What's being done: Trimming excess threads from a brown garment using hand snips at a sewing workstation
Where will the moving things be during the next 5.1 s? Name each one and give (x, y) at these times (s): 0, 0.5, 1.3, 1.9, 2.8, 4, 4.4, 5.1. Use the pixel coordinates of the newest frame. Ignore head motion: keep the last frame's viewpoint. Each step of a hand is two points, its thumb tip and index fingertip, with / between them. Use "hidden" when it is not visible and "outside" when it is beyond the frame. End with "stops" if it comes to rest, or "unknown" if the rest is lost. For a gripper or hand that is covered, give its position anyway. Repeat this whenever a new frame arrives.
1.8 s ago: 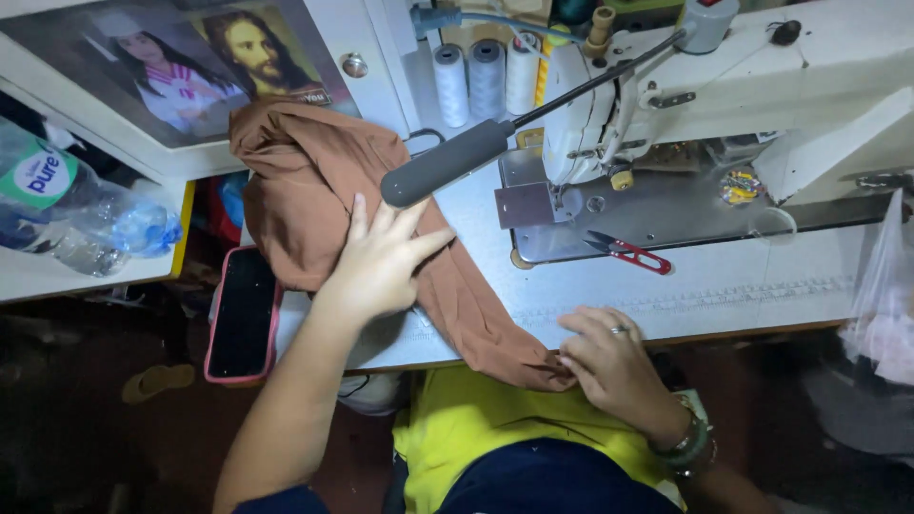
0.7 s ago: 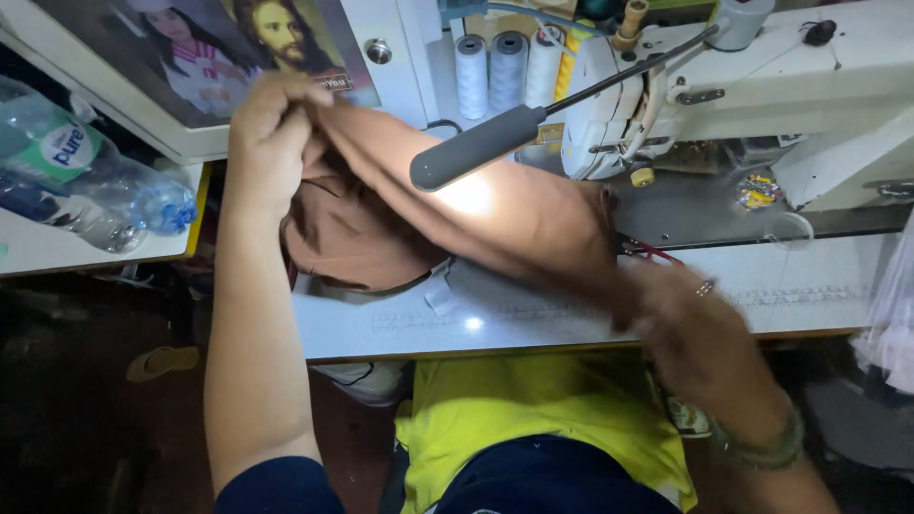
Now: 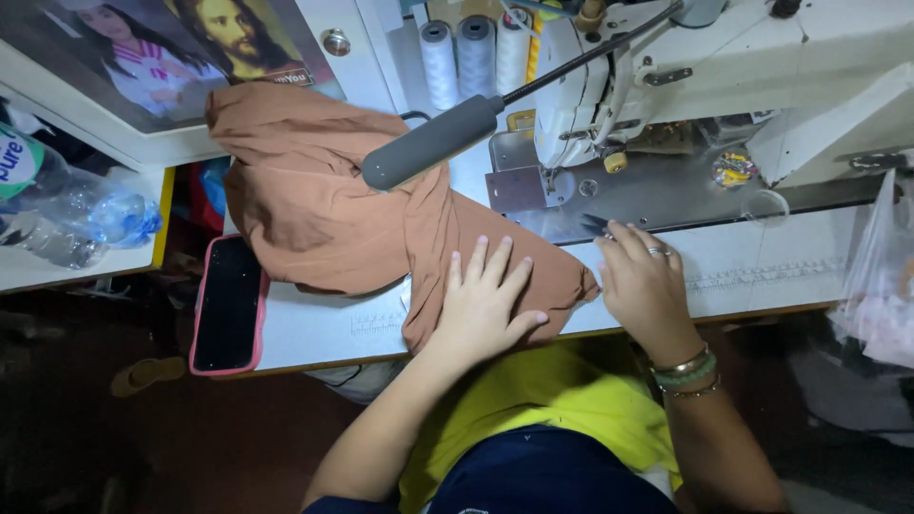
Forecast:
brown garment: (378, 221) (381, 222) (357, 218) (337, 188) (337, 183) (362, 182) stops
red thread snips: (608, 233) (676, 222) stops
left hand: (541, 318)/(527, 262) (528, 304)/(506, 268) (467, 257)/(465, 264) (418, 224)/(417, 191) (347, 241)/(353, 209) (471, 291)/(466, 293) (472, 292)/(469, 308) (478, 293)/(474, 304)
right hand: (604, 264)/(599, 244) (586, 294)/(591, 270) (503, 252)/(496, 247) (480, 229)/(485, 211) (507, 203)/(470, 193) (506, 296)/(511, 300) (502, 297)/(505, 294) (505, 296)/(504, 291)

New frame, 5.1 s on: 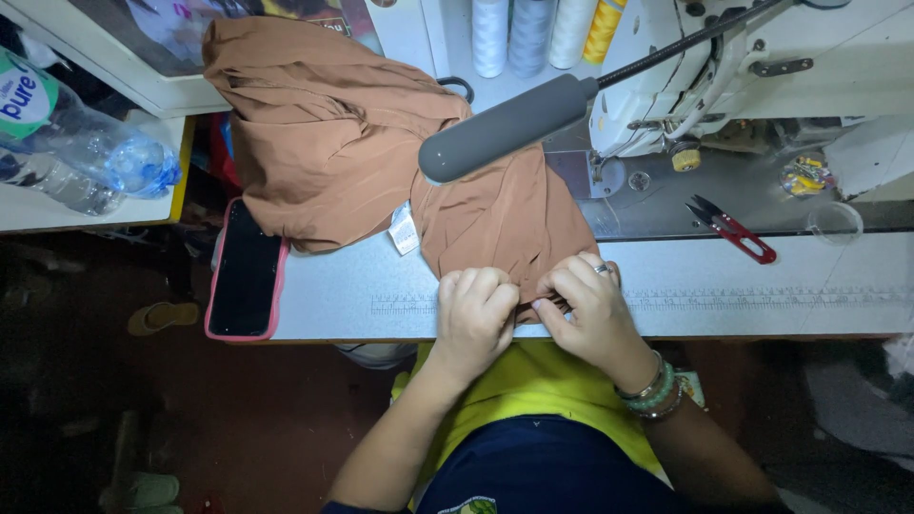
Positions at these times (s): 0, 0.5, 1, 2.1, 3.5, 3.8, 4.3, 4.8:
brown garment: (400, 160) (399, 161) (401, 162) (398, 163) (373, 141) (377, 140) (377, 138) (368, 131)
red thread snips: (733, 230) (733, 230) (733, 230) (733, 230) (733, 230) (723, 223) (610, 232) (555, 211)
left hand: (514, 295)/(509, 307) (525, 311)/(528, 297) (522, 305)/(523, 316) (537, 319)/(539, 307) (514, 211)/(512, 188) (504, 210)/(490, 178) (506, 218)/(498, 179) (504, 218)/(507, 204)
right hand: (541, 299)/(541, 294) (559, 297)/(554, 309) (544, 295)/(547, 304) (551, 300)/(551, 313) (531, 220)/(534, 208) (702, 240)/(723, 207) (635, 239)/(621, 219) (526, 208)/(543, 215)

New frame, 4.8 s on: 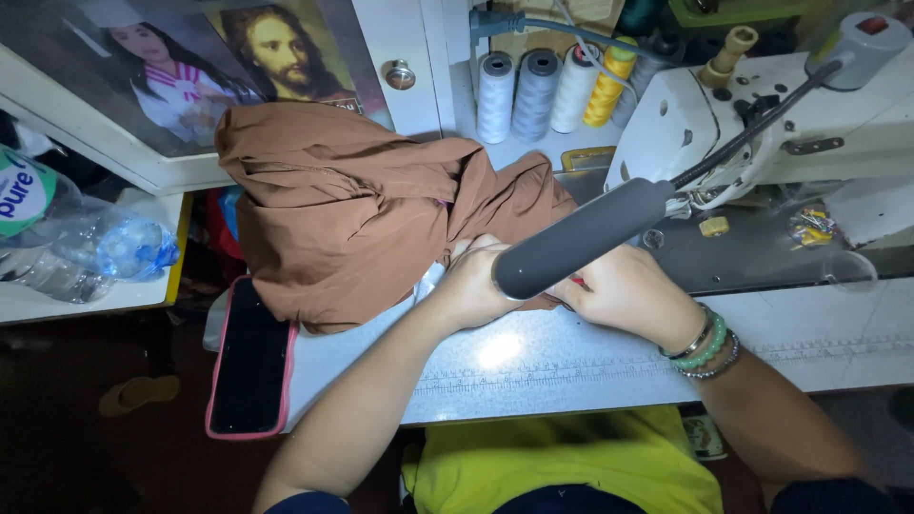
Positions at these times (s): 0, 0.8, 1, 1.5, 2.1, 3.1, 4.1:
red thread snips: (578, 280) (705, 271) (721, 270) (763, 268) stops
left hand: (534, 296)/(535, 280) (535, 291)/(524, 284) (537, 287)/(530, 276) (537, 284)/(527, 271) (548, 282)/(530, 277) (527, 301)/(522, 290) (531, 296)/(539, 268)
right hand: (555, 283)/(570, 287) (688, 280)/(707, 269) (684, 289)/(682, 256) (558, 259)/(564, 278) (591, 307)/(593, 318) (614, 358)/(611, 364) (599, 356)/(593, 356)

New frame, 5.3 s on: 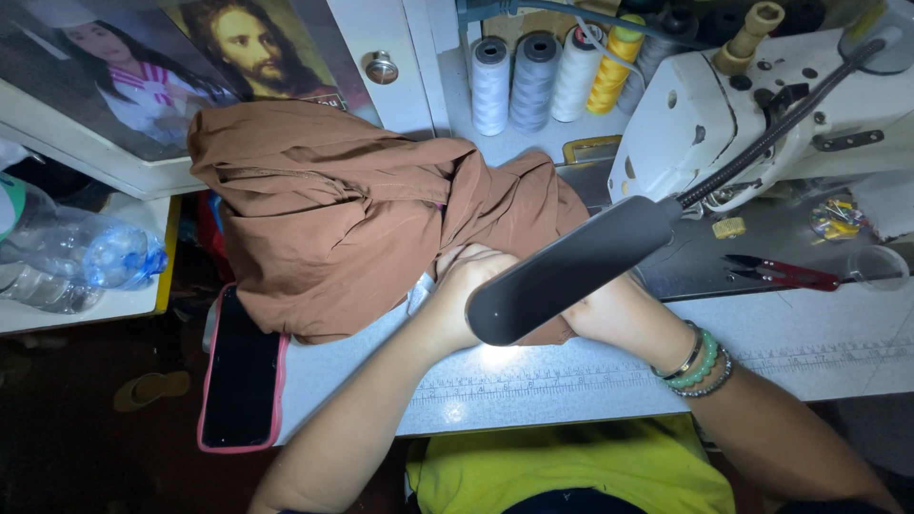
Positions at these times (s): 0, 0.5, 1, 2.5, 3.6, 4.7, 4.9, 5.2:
brown garment: (378, 218) (379, 220) (379, 219) (391, 225) (436, 282) (505, 277) (557, 327) (538, 265)
left hand: (522, 312)/(524, 291) (522, 320)/(518, 299) (525, 324)/(508, 307) (522, 327)/(525, 301) (648, 436)/(641, 444) (385, 240)/(377, 162) (362, 210)/(366, 160) (327, 269)/(302, 201)
right hand: (601, 381)/(589, 374) (602, 381)/(588, 373) (597, 382)/(582, 371) (568, 297)/(552, 298) (631, 399)/(607, 384) unknown

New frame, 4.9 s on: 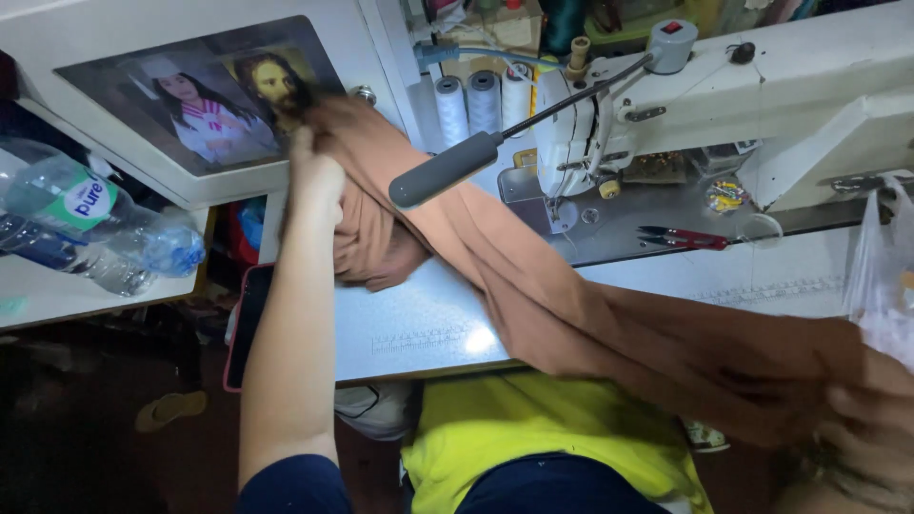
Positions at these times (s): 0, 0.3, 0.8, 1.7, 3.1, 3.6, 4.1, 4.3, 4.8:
brown garment: (478, 250) (456, 199) (443, 248) (403, 260) (408, 270) (406, 274) (396, 266) stops
left hand: (346, 184)/(351, 153) (319, 215)/(304, 174) (364, 280)/(354, 254) (480, 294)/(483, 232) (498, 249)/(485, 241) (480, 250)/(470, 234) (521, 252)/(508, 229) (528, 260)/(509, 229) (524, 252)/(505, 223)
right hand: (865, 324)/(799, 279) (658, 312)/(612, 274) (586, 308)/(547, 271) (539, 295)/(499, 258) (512, 274)/(492, 272) (521, 286)/(515, 291) (522, 287)/(513, 284) (520, 288)/(512, 278) (540, 266)/(529, 270)

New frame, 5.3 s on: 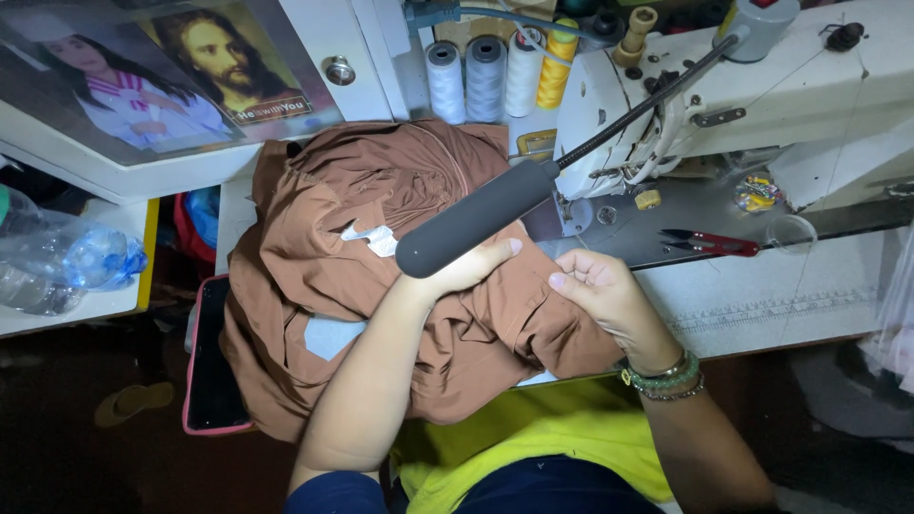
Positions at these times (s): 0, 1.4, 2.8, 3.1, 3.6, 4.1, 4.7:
left hand: (520, 234)/(504, 225) (533, 258)/(553, 243) (553, 285)/(556, 278) (557, 282)/(556, 280) (554, 286)/(567, 284) stops
right hand: (547, 275)/(540, 279) (560, 298)/(555, 294) (575, 286)/(564, 291) (576, 282)/(567, 281) (584, 282)/(576, 273) (797, 191)/(787, 186) (775, 194)/(782, 209)

